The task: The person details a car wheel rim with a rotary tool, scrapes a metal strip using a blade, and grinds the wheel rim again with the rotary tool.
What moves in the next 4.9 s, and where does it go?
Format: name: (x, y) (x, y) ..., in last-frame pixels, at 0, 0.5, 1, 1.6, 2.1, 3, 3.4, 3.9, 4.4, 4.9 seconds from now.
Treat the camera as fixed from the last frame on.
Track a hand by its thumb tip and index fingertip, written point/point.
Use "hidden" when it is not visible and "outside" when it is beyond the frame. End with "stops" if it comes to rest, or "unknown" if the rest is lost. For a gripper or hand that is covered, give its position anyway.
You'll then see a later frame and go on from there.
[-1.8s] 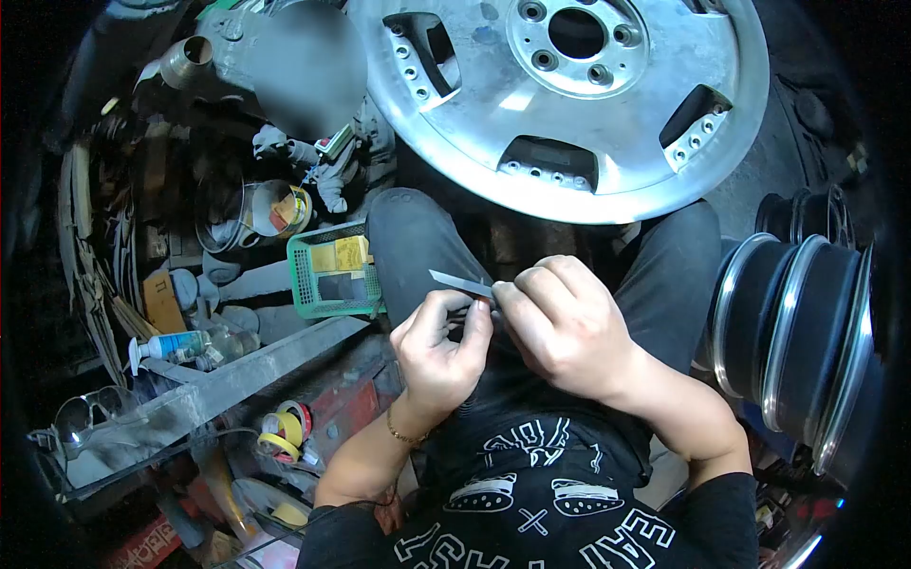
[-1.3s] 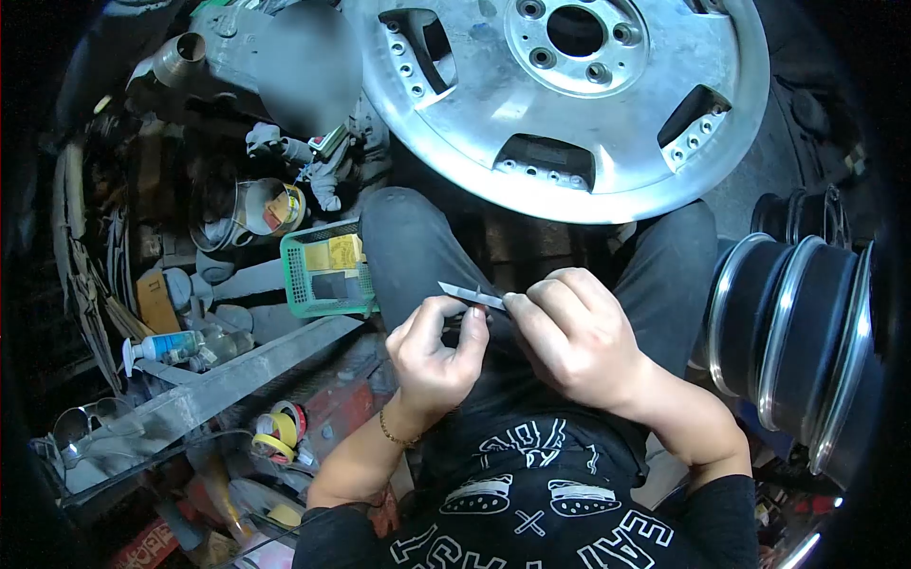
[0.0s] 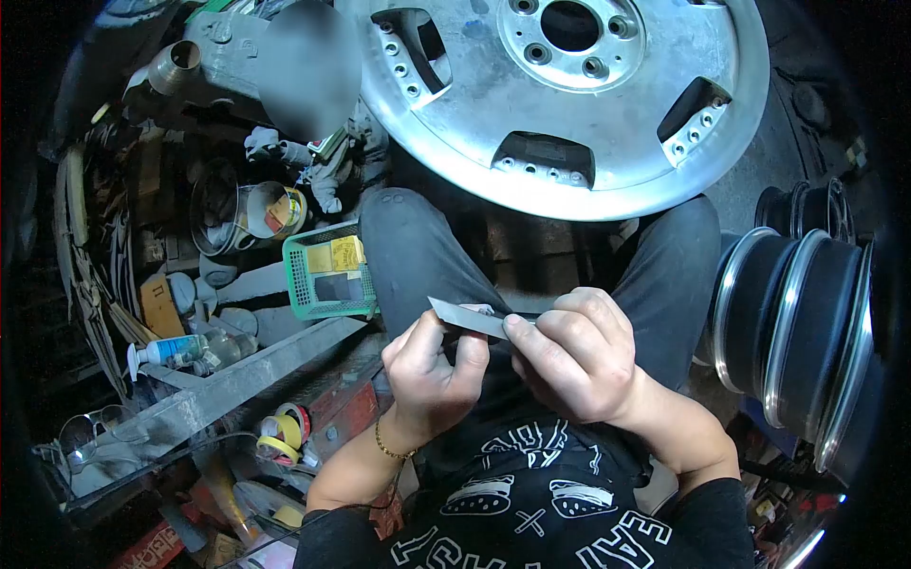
flat steel utility blade: (470, 319) (469, 318) (466, 318) (503, 267) (482, 333) (473, 323) (498, 291) (485, 336) (480, 337) (483, 321)
left hand: (473, 325)/(473, 311) (470, 326)/(469, 315) (472, 325)/(476, 315) (480, 329)/(484, 324) (476, 324)/(479, 308) (476, 330)/(483, 317) (480, 333)/(484, 327) (483, 336)/(476, 328) (484, 340)/(475, 329) (490, 335)/(476, 335)
right hand: (525, 352)/(519, 320) (524, 347)/(517, 316) (521, 345)/(512, 318) (539, 304)/(541, 290) (527, 349)/(523, 328) (524, 348)/(517, 323) (542, 325)/(539, 296) (539, 358)/(533, 330) (534, 358)/(527, 332) (542, 357)/(532, 323)

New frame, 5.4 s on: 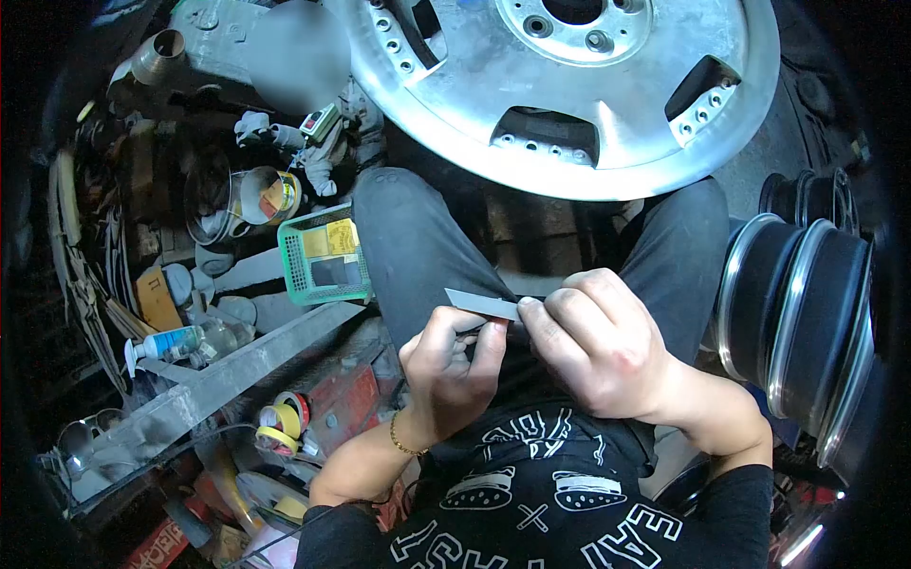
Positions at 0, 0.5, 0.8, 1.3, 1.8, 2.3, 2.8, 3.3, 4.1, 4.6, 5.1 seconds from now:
flat steel utility blade: (484, 304) (485, 304) (486, 306) (493, 307) (493, 304) (471, 291) (472, 289) (475, 294) (475, 296) (486, 290) (472, 289)
black corded rotary tool: (468, 341) (463, 340) (464, 340) (466, 339) (461, 333) (466, 333) (463, 330) (464, 332) (460, 330) stops
left hand: (494, 318)/(484, 318) (489, 315)/(478, 317) (490, 317)/(479, 320) (495, 316)/(477, 318) (491, 314)/(481, 309) (494, 311)/(481, 315) (489, 309)/(475, 312) (493, 311)/(480, 312) (486, 311)/(482, 309) (489, 307)/(478, 308) (479, 306)/(471, 307)
right hand: (545, 345)/(535, 304) (549, 343)/(539, 303) (547, 348)/(539, 312) (552, 353)/(549, 322) (551, 350)/(548, 318) (528, 336)/(526, 306) (530, 331)/(528, 301) (533, 332)/(526, 300) (533, 333)/(526, 301) (540, 331)/(536, 301) (527, 325)/(522, 298)

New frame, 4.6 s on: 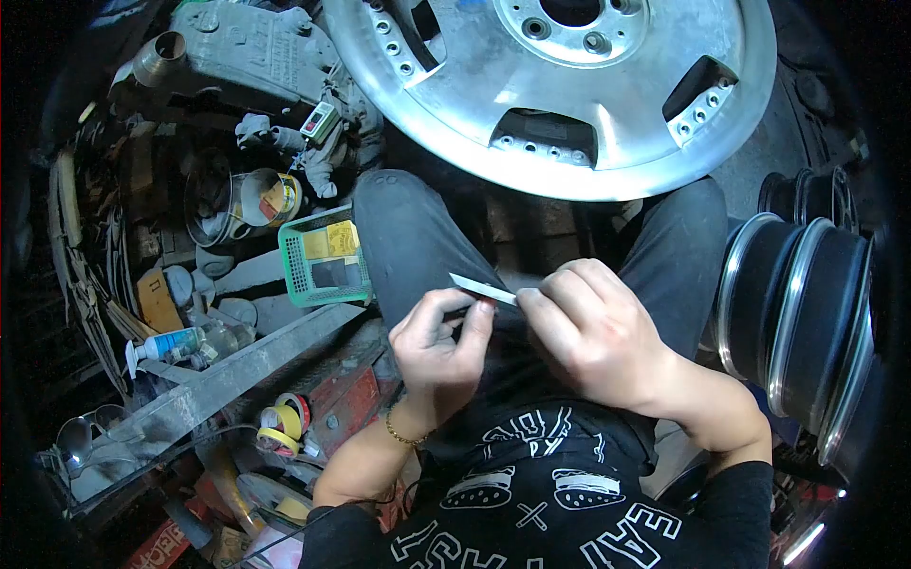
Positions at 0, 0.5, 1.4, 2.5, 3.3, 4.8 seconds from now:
black corded rotary tool: (455, 324) (457, 327) (457, 322) (469, 328) (472, 332) (476, 337)
right hand: (540, 330)/(536, 299) (526, 324)/(521, 296) (534, 322)/(530, 293) (523, 323)/(518, 292) (532, 329)/(527, 301) (540, 324)/(540, 298)

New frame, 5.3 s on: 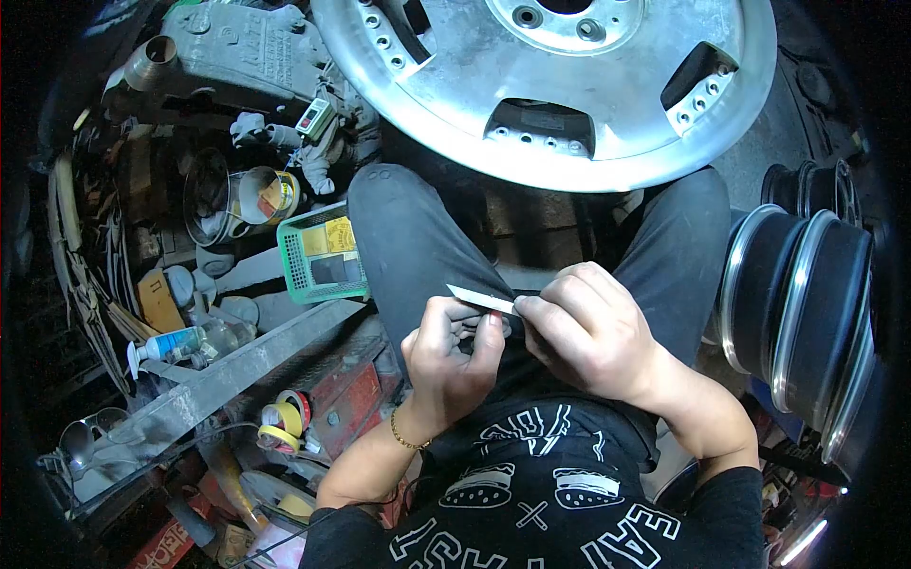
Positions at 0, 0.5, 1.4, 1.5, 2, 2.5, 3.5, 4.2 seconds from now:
flat steel utility blade: (484, 300) (472, 293) (472, 282) (480, 271) (501, 250) (448, 336) (350, 185) (366, 344)
black corded rotary tool: (467, 337) (475, 339) (471, 347) (437, 340) (431, 347) (433, 353) (370, 361) (395, 332)
left hand: (492, 313)/(477, 313) (489, 311)/(478, 316) (487, 325)/(480, 316) (462, 322)/(456, 309) (454, 328)/(450, 302) (460, 331)/(450, 314) (367, 303)/(364, 288) (270, 298)/(306, 277)
right hand: (536, 334)/(531, 302) (526, 336)/(522, 302) (521, 328)/(514, 293) (537, 318)/(529, 278) (544, 297)/(547, 271) (506, 362)/(492, 329) (360, 223)/(375, 223) (371, 359)/(379, 355)

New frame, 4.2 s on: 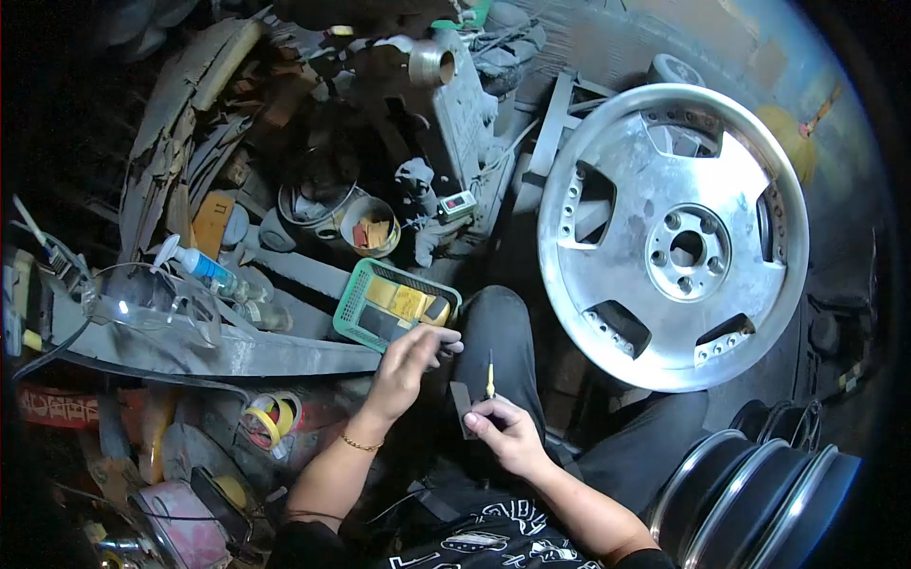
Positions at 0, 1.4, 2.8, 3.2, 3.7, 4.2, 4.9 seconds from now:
flat steel utility blade: (464, 410) (342, 109) hidden hidden hidden hidden hidden
black corded rotary tool: (492, 413) (555, 396) (626, 405) (612, 426) (576, 424) (554, 414) (567, 403)
left hand: (440, 343)/(460, 343) (338, 113)/(343, 119) (607, 433)/(611, 399) (587, 453)/(591, 424) (553, 455)/(558, 425) (531, 441)/(533, 426) (548, 439)/(548, 403)
right hand: (466, 422)/(465, 422) (555, 367)/(549, 373) (633, 404)/(669, 370) (633, 422)/(631, 395) (604, 408)/(599, 386) (577, 398)/(568, 386) (579, 399)/(584, 365)

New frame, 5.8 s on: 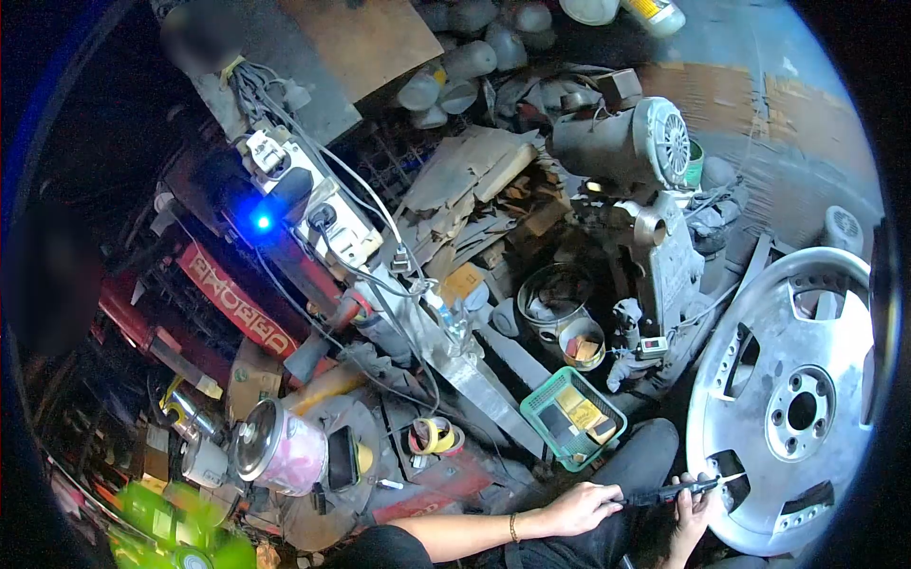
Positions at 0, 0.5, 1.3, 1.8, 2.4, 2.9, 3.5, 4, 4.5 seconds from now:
black corded rotary tool: (658, 495) (688, 509) (669, 505) (662, 503) (672, 493) (681, 503) stops
left hand: (620, 508)/(619, 500) (631, 523)/(630, 527) (638, 521)/(653, 501) (634, 515)/(648, 494) (647, 516)/(647, 493) (644, 537)/(653, 520) (652, 527)/(669, 512) (629, 533)/(661, 528) (668, 525)/(696, 480)
right hand: (687, 491)/(705, 472) (700, 510)/(712, 487) (677, 503)/(686, 487) (670, 498)/(675, 486) (697, 486)/(690, 483) (695, 492)/(686, 481) (700, 491)/(691, 486) (703, 490)/(691, 484) (699, 491)/(684, 488)

